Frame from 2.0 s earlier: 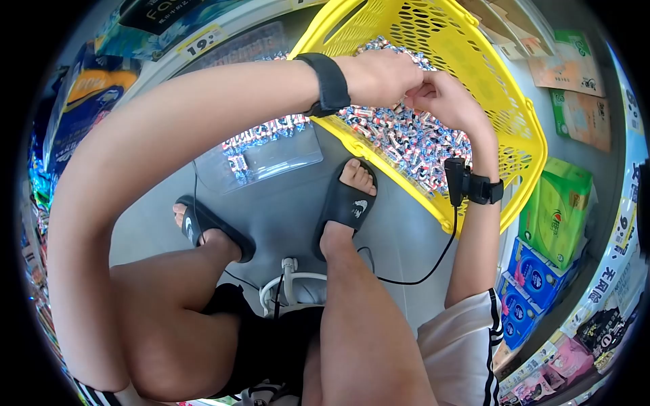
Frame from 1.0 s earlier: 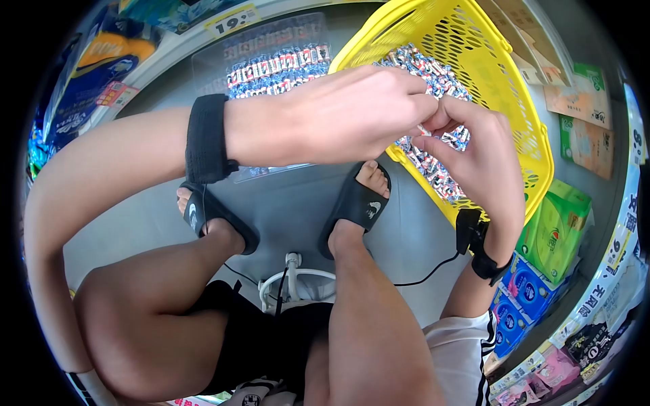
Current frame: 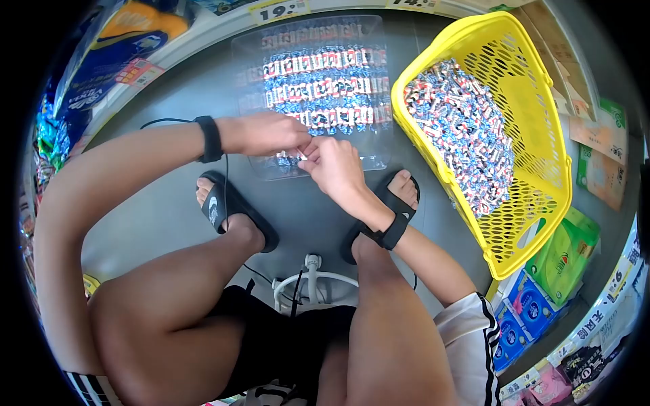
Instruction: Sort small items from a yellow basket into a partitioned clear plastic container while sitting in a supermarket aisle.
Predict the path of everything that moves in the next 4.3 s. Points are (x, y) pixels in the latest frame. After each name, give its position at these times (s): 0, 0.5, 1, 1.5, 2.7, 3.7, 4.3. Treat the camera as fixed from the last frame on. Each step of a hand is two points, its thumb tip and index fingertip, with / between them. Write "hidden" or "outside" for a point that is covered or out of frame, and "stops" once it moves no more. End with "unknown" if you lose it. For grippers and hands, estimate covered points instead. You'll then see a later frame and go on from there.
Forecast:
left hand: (289, 148)/(297, 144) (291, 145)/(297, 144) (284, 148)/(291, 149) (274, 150)/(284, 144) (272, 153)/(287, 148) (258, 155)/(261, 155) (269, 163)/(275, 159)
right hand: (305, 161)/(311, 152) (303, 155)/(308, 151) (302, 156)/(308, 150) (307, 147)/(309, 144) (304, 152)/(303, 150) (303, 154)/(298, 150) (310, 155)/(309, 150)

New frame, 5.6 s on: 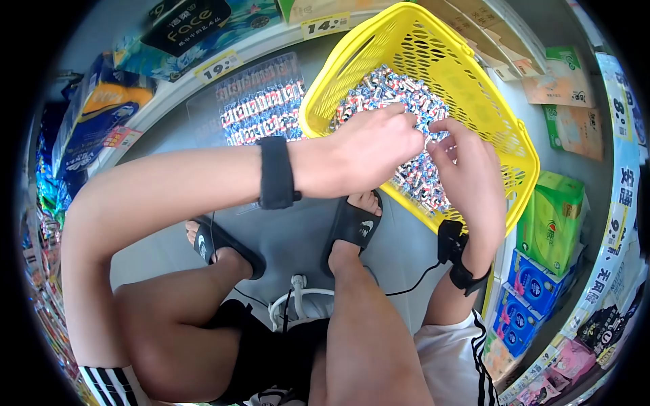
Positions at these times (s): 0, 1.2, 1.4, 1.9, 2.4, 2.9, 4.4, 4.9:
small bunch of blue-and-white wrapped candies: hidden (403, 144) (403, 143) (414, 142) (408, 143) (411, 157) (250, 186) (262, 181)
left hand: (383, 150)/(400, 142) (384, 139)/(394, 141) (382, 140)/(391, 141) (387, 152)/(398, 137) (395, 149)/(393, 140) (393, 159)/(396, 150) (239, 188)/(247, 177) (241, 194)/(251, 179)
right hand: (437, 141)/(437, 129) (395, 156)/(399, 149) (395, 153)/(400, 148) (411, 149)/(412, 143) (412, 153)/(413, 140) (415, 165)/(414, 152) (252, 190)/(260, 188) (265, 186)/(276, 176)

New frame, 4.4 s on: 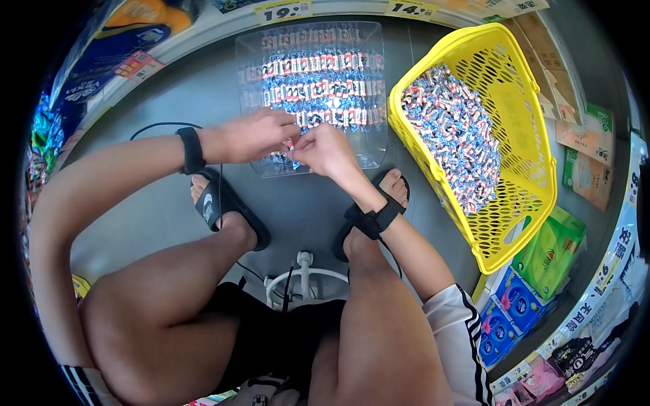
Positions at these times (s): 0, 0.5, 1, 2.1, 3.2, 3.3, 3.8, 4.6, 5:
left hand: (277, 149)/(289, 138) (272, 155)/(285, 141) (270, 163)/(271, 158) (275, 165)/(286, 152) (275, 165)/(283, 155) (275, 166)/(282, 155) (302, 173)/(316, 160) (467, 160)/(472, 153) (481, 128)/(480, 122)
right hand: (291, 154)/(300, 154) (298, 152)/(311, 143) (297, 148)/(308, 141) (300, 146)/(303, 142) (303, 148)/(301, 145) (304, 150)/(304, 144) (337, 151)/(336, 137) (502, 179)/(504, 171) (499, 143)/(497, 132)

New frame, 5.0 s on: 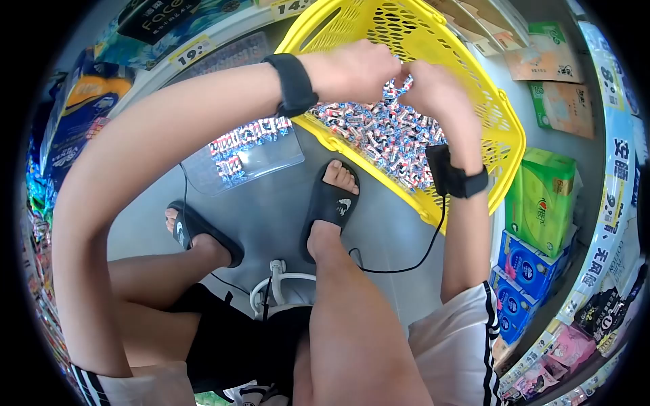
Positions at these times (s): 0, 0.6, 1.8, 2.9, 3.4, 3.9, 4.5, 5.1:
small bunch of blue-and-white wrapped candies: hidden hidden (388, 99) (355, 102) (244, 150) (230, 148) (242, 152) (244, 154)
left hand: (376, 82)/(375, 78) (362, 98)/(364, 94) (363, 101)/(383, 97) (345, 94)/(348, 83) (238, 157)/(245, 136) (224, 148)/(231, 138) (223, 156)/(235, 151) (226, 161)/(239, 157)
right hand: (415, 92)/(411, 82) (374, 104)/(373, 89) (376, 112)/(381, 104) (362, 110)/(373, 98) (255, 156)/(268, 145) (236, 147)/(242, 141) (254, 156)/(255, 152) (251, 158)/(254, 152)

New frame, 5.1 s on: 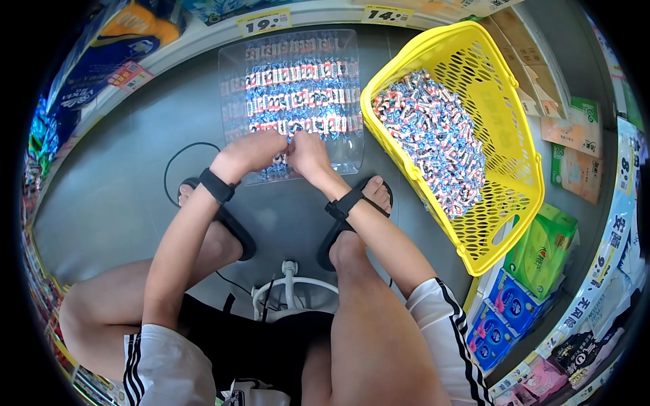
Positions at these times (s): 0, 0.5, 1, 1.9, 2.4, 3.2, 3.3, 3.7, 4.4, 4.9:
small bunch of blue-and-white wrapped candies: (288, 148) (284, 152) (282, 154) (281, 157) (281, 159) hidden hidden hidden hidden hidden
left hand: (268, 151)/(282, 150) (265, 152)/(278, 151) (263, 151)/(280, 149) (269, 149)/(285, 150) (272, 150)/(285, 149) (378, 170)/(402, 163) (391, 169)/(424, 164) (436, 156)/(451, 154) (441, 135)/(442, 132) (426, 138)/(431, 135)
right hand: (291, 154)/(295, 148) (286, 155)/(292, 152) (281, 155)/(293, 147) (283, 160)/(290, 154) (294, 158)/(293, 154) (404, 176)/(407, 169) (425, 169)/(424, 166) (468, 164)/(470, 161) (443, 149)/(445, 140) (436, 157)/(433, 147)

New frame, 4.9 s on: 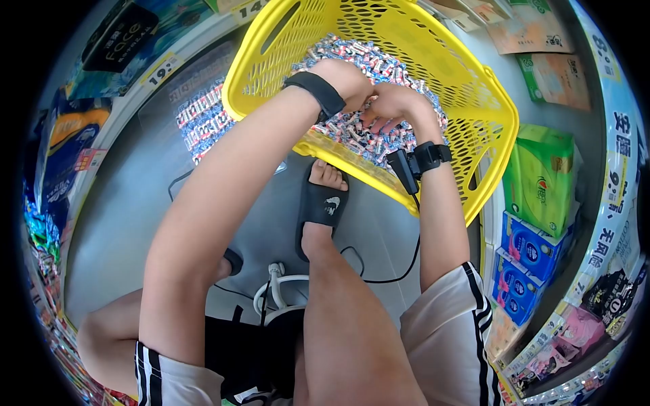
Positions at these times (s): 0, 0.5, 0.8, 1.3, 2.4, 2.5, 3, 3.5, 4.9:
small bunch of blue-and-white wrapped candies: (370, 99) (363, 107) (365, 107) (365, 106) (351, 108) (345, 113) (292, 138) (231, 181) (227, 171)
left hand: (341, 102)/(351, 96) (341, 108)/(350, 102) (346, 107)/(347, 104) (354, 106)/(351, 98) (340, 110)/(341, 98) (334, 110)/(336, 99) (277, 138)/(274, 123) (223, 180)/(223, 170) (217, 169)/(220, 168)
right hand: (362, 116)/(360, 107) (358, 120)/(358, 113) (362, 122)/(359, 115) (367, 114)/(364, 110) (349, 118)/(358, 108) (349, 122)/(356, 114) (306, 142)/(310, 131) (239, 183)/(246, 175) (235, 163)/(238, 161)

